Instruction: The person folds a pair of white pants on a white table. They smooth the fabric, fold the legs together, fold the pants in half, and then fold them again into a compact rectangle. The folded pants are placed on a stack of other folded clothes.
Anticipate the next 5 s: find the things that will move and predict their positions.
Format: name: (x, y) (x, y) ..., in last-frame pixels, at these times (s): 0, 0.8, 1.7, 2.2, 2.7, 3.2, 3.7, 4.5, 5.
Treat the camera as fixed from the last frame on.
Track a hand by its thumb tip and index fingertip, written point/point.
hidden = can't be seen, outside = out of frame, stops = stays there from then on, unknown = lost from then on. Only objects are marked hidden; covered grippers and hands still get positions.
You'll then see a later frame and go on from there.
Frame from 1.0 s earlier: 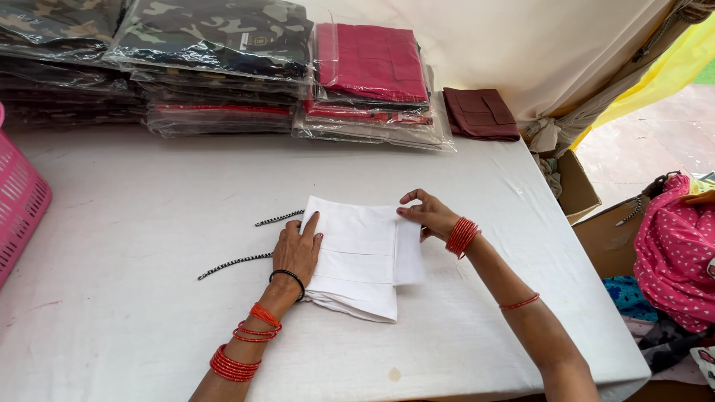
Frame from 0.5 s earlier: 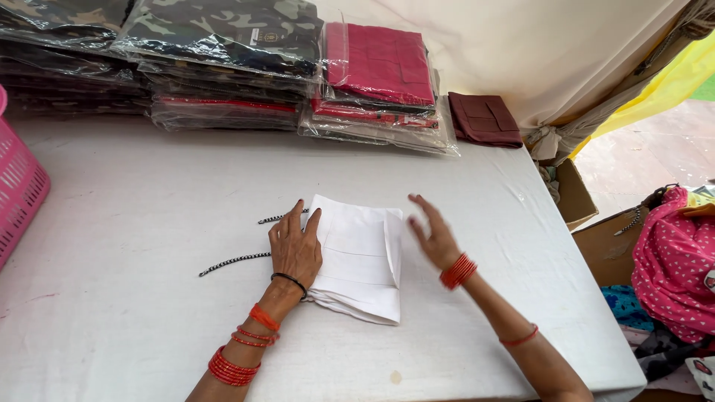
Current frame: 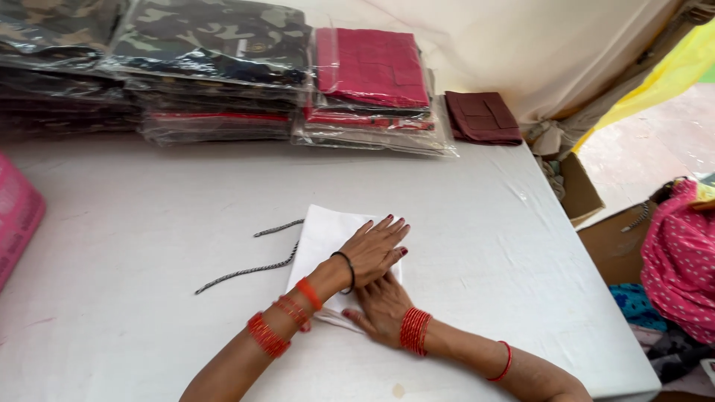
white pants with black-and-white drawstring: (345, 266) (353, 262) (349, 273) (350, 279) (347, 275) (383, 244) (483, 248) (411, 235) (504, 226)
left hand: (402, 248)/(402, 223) (387, 181)/(381, 157) (325, 286)/(313, 247) (322, 282)/(284, 230) (316, 276)/(286, 238) (371, 245)/(349, 210) (403, 222)/(395, 203) (387, 220)/(398, 179) (407, 194)/(417, 191)
right hand: (342, 307)/(348, 266) (365, 367)/(349, 319) (362, 264)/(369, 226) (350, 283)/(308, 241) (321, 268)/(294, 232) (399, 251)/(389, 223) (497, 222)/(486, 182) (451, 218)/(450, 151) (525, 206)/(516, 191)

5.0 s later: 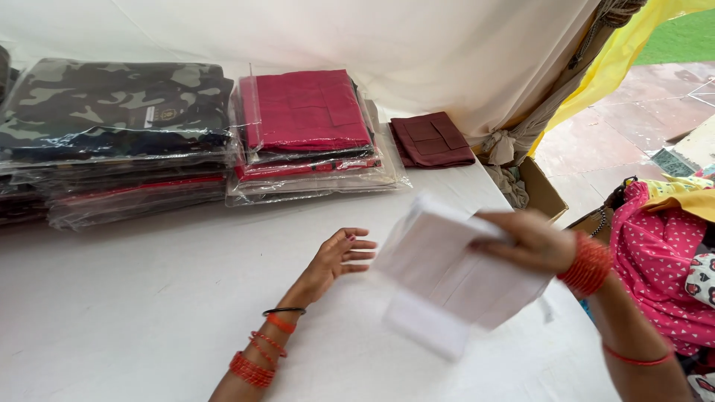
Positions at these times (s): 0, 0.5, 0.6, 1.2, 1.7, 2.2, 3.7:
white pants with black-and-white drawstring: (460, 270) (479, 116) (463, 100) (438, 141) (440, 130) (441, 131) (434, 136)
left hand: (355, 245)/(367, 237) (370, 252)/(369, 249) stops
right hand: (477, 247)/(467, 227) (494, 102)/(502, 96) (490, 89)/(493, 84) (462, 149)/(468, 132) (467, 132)/(485, 105) (409, 143)/(418, 135) (460, 142)/(479, 130)

